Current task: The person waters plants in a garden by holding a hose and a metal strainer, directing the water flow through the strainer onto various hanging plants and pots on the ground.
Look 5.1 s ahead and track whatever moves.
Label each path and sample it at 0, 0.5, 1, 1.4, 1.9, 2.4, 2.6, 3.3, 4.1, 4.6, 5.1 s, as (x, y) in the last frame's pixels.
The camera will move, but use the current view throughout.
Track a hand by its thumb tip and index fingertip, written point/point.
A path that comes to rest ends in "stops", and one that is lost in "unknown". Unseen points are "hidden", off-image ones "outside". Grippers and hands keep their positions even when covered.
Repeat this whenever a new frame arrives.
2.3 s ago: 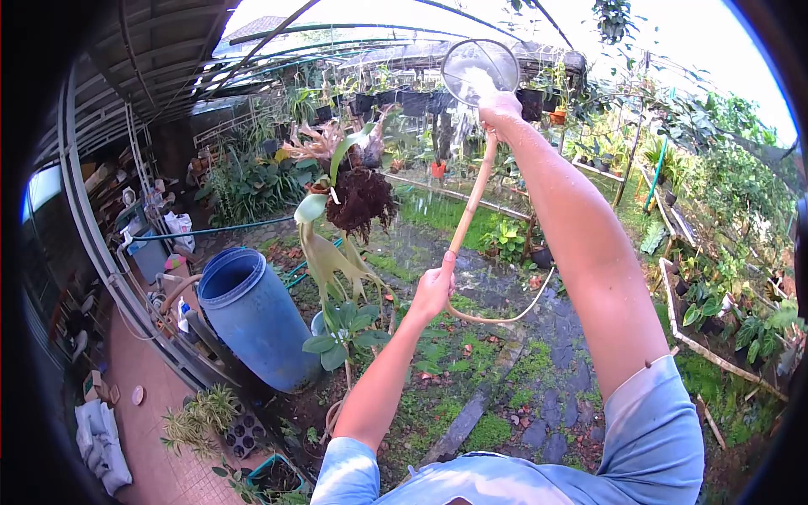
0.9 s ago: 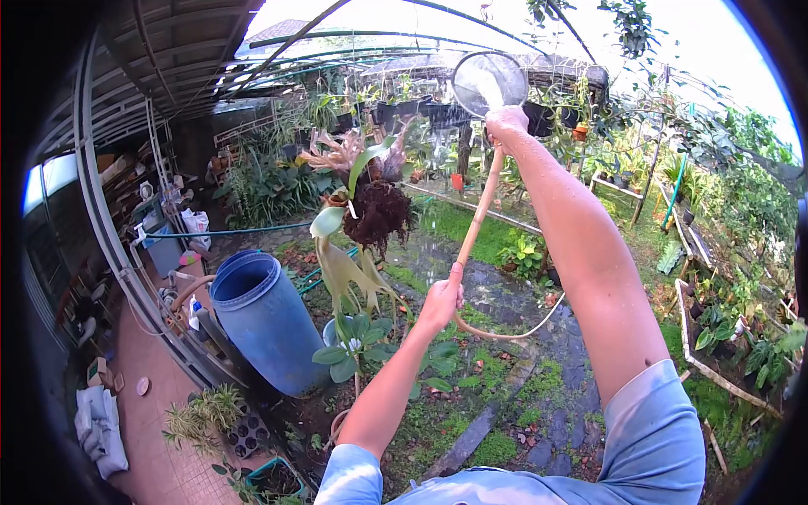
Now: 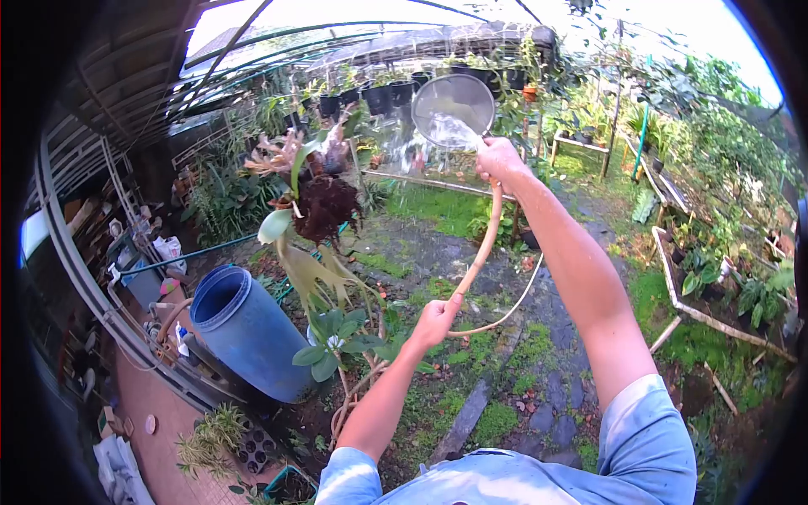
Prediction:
round metal mesh strainer: (453, 112) (616, 219) (612, 237) (576, 189) (543, 151) (552, 133) (555, 132) (540, 132) (528, 119) (523, 106) (527, 123)
beige garden hose: (475, 269) (577, 319) (592, 310) (580, 270) (567, 236) (583, 212) (585, 208) (560, 216) (541, 207) (539, 208) (531, 225)
left hand: (457, 296)/(448, 322) (553, 337)/(535, 356) (575, 328)/(560, 341) (571, 287)/(561, 305) (566, 262)/(565, 283) (584, 232)/(585, 249) (586, 230)/(587, 248) (563, 246)/(564, 263) (539, 238)/(540, 255) (536, 237)/(533, 255) (526, 255)/(519, 274)
right hand: (476, 150)/(473, 154) (614, 249)/(609, 253) (612, 255)/(609, 260) (582, 213)/(577, 216) (553, 180)/(548, 179) (563, 159)/(559, 158) (566, 158)/(561, 158) (545, 162)/(543, 160) (532, 145)/(529, 146) (530, 135)/(526, 136) (532, 150)/(529, 154)

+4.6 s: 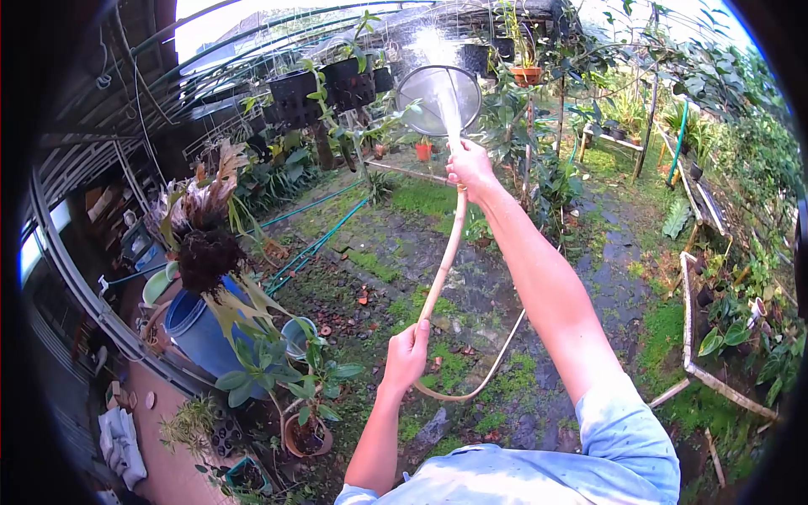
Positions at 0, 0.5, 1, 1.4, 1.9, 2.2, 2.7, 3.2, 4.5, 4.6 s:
round metal mesh strainer: (438, 100) (441, 127) (446, 132) (441, 127) (439, 123) (443, 122) (440, 115) (431, 121) (457, 111) (451, 116)
beige garden hose: (442, 274) (419, 304) (422, 316) (424, 311) (445, 312) (447, 308) (443, 298) (439, 305) (475, 287) (478, 288)
left hand: (424, 322)/(422, 343) (393, 352)/(390, 370) (397, 362)/(392, 379) (399, 357)/(394, 375) (425, 357)/(418, 376) (426, 354)/(419, 375) (423, 334)/(417, 353) (420, 343)/(415, 360) (457, 325)/(448, 346) (459, 326)/(451, 347)
right hand: (453, 146)/(447, 148) (450, 173)/(448, 179) (457, 183)/(453, 183) (453, 171)/(449, 177) (458, 170)/(453, 175) (461, 170)/(455, 176) (460, 162)/(455, 168) (454, 175)/(449, 176) (480, 156)/(474, 160) (479, 157)/(474, 161)

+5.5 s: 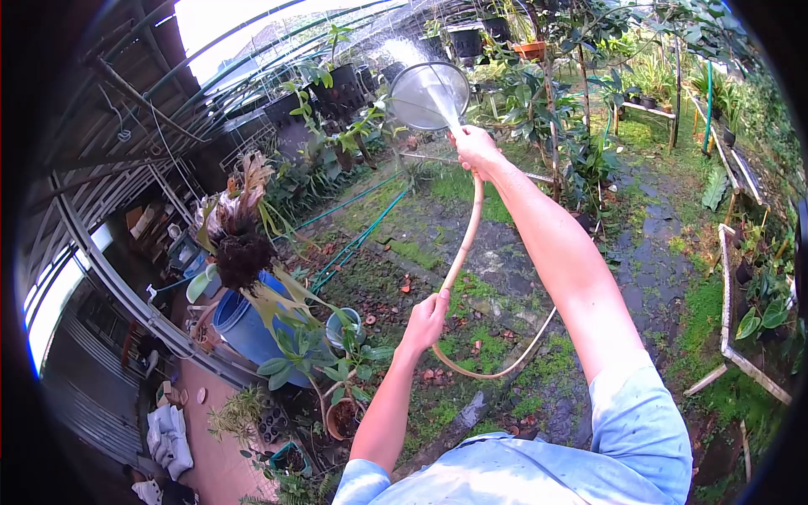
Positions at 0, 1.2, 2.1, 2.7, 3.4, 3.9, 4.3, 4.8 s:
round metal mesh strainer: (429, 96) (427, 107) (410, 120) (426, 112) (449, 110) (435, 103) (417, 100) (409, 138)
beige garden hose: (463, 250) (465, 252) (478, 264) (483, 267) (468, 268) (440, 276) (425, 279) (421, 299)
left hand: (445, 292)/(443, 313) (443, 296)/(440, 317) (457, 309)/(454, 329) (460, 311)/(456, 331) (438, 313)/(436, 332) (417, 318)/(418, 336) (403, 321)/(404, 340) (391, 336)/(396, 351)
right hand: (455, 132)/(451, 140) (456, 143)/(452, 148) (450, 154)/(446, 163) (463, 151)/(460, 159) (474, 153)/(469, 158) (455, 148)/(451, 155) (440, 148)/(436, 152) (439, 177)/(434, 181)

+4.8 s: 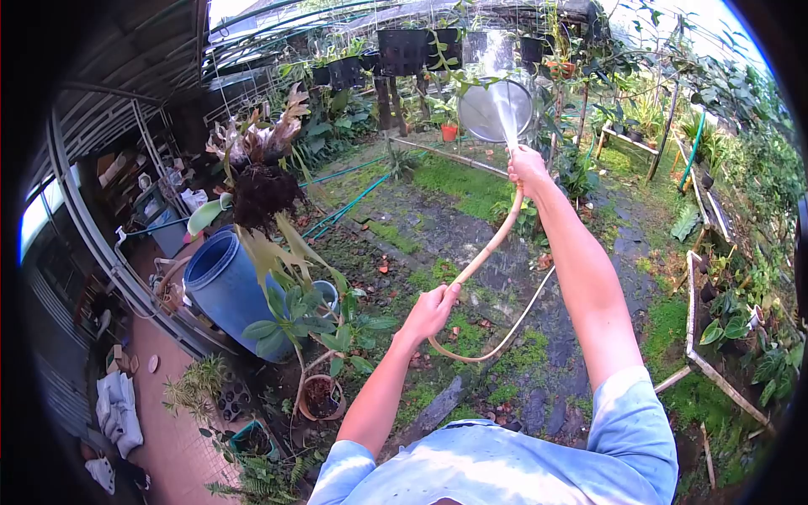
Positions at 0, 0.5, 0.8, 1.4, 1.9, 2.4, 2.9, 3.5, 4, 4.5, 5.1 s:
round metal mesh strainer: (495, 110) (479, 116) (488, 113) (501, 120) (542, 110) (578, 137) (586, 179) (598, 199) (507, 244) (294, 186) (224, 190)
beige garden hose: (486, 252) (473, 261) (480, 258) (511, 258) (518, 244) (530, 253) (494, 332) (454, 385) (415, 445) (301, 402) (271, 378)
left hand: (456, 285)/(450, 304) (439, 297)/(433, 314) (447, 296)/(440, 315) (482, 291)/(473, 310) (493, 273)/(481, 293) (506, 293)/(493, 308) (422, 373)/(408, 386) (388, 417)/(380, 435) (355, 456)/(359, 468) (308, 446)/(314, 464) (304, 436)/(308, 453)
right hand: (513, 149)/(507, 151) (498, 156)/(492, 160) (504, 155)/(498, 159) (523, 161)/(516, 164) (548, 146)/(542, 150) (574, 170)/(572, 170) (585, 226)/(579, 228) (591, 267)/(583, 264) (507, 329)/(499, 327) (313, 262)/(308, 267) (242, 248)/(248, 251)

